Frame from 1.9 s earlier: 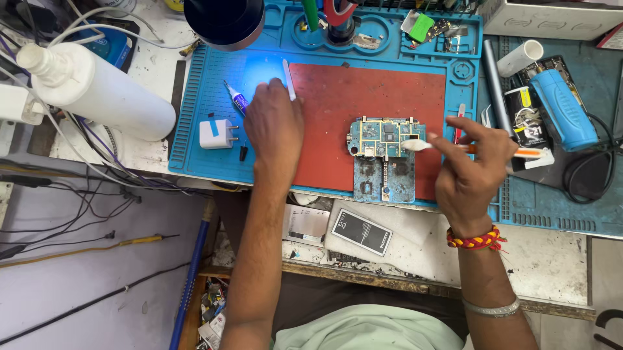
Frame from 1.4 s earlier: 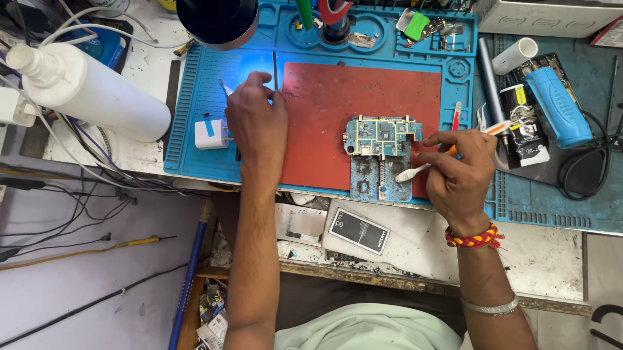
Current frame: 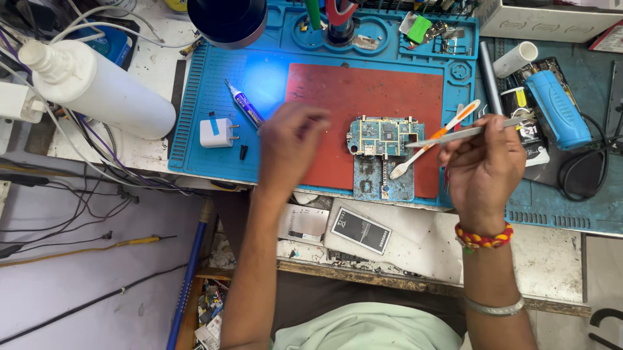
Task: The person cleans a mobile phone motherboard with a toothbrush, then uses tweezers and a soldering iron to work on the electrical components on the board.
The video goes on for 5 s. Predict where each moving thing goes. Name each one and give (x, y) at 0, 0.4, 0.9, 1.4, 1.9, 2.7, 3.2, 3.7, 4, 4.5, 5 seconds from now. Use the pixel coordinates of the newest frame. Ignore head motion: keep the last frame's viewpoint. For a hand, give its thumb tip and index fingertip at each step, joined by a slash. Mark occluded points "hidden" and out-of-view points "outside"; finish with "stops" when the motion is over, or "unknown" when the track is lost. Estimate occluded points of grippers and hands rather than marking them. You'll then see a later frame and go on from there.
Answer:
silver scalpel: (463, 133) (464, 163) (432, 184) (418, 193) (414, 185) (411, 186) stops
left hand: (326, 124)/(325, 114) (272, 100)/(265, 98) (285, 104)/(277, 95) (372, 166)/(355, 107) (370, 162)/(358, 111) stops
right hand: (500, 124)/(481, 127) (457, 154)/(452, 139) (406, 163)/(406, 151) (396, 171)/(396, 164) stops

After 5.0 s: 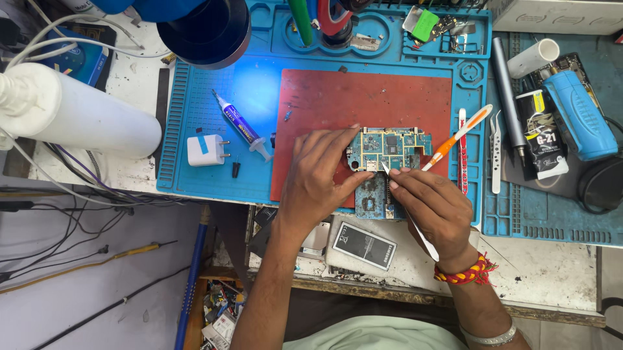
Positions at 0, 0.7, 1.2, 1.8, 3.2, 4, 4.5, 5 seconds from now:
silver scalpel: (411, 215) (410, 215) (409, 215) (429, 222) (409, 115) stops
red straight tweezers: (462, 153) (462, 153) (462, 153) (462, 153) (459, 156) (515, 150) (460, 183) (452, 191)
right hand: (395, 192)/(393, 183) (397, 192)/(393, 182) (395, 192)/(393, 181) (411, 188)/(411, 184) (449, 168)/(465, 159) (515, 160)/(511, 146) (408, 171)/(412, 166) (403, 173)/(406, 170)

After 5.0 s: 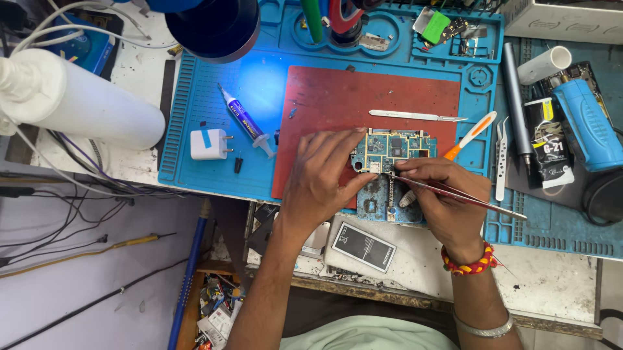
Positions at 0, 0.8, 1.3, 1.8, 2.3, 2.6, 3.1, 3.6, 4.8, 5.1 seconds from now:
red straight tweezers: (458, 195) (456, 194) (456, 193) (456, 193) (458, 192) (458, 192) (465, 194) (478, 160) (484, 151) (484, 151)
right hand: (409, 176)/(412, 173) (407, 177)/(410, 173) (407, 175)/(411, 173) (407, 174)/(408, 172) (407, 174)/(410, 172) (407, 175)/(410, 174) (411, 175)/(415, 171) (471, 179)/(479, 156) (555, 121)/(566, 108) (545, 112)/(564, 103)

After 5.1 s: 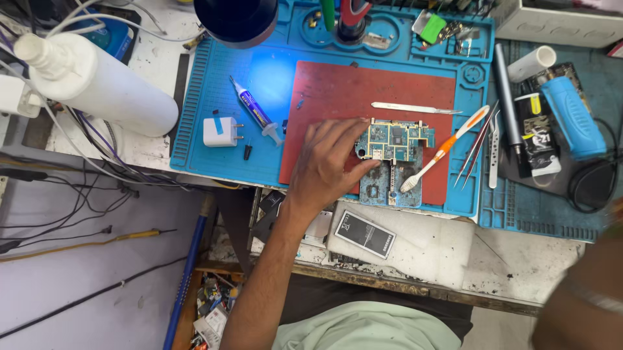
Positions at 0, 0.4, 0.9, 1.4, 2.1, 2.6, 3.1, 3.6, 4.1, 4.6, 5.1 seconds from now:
dark grey soldering iron: hidden (492, 175) (474, 203) stops
right hand: (534, 102)/(551, 93) (454, 165)/(450, 150) (420, 180)/(429, 168) stops

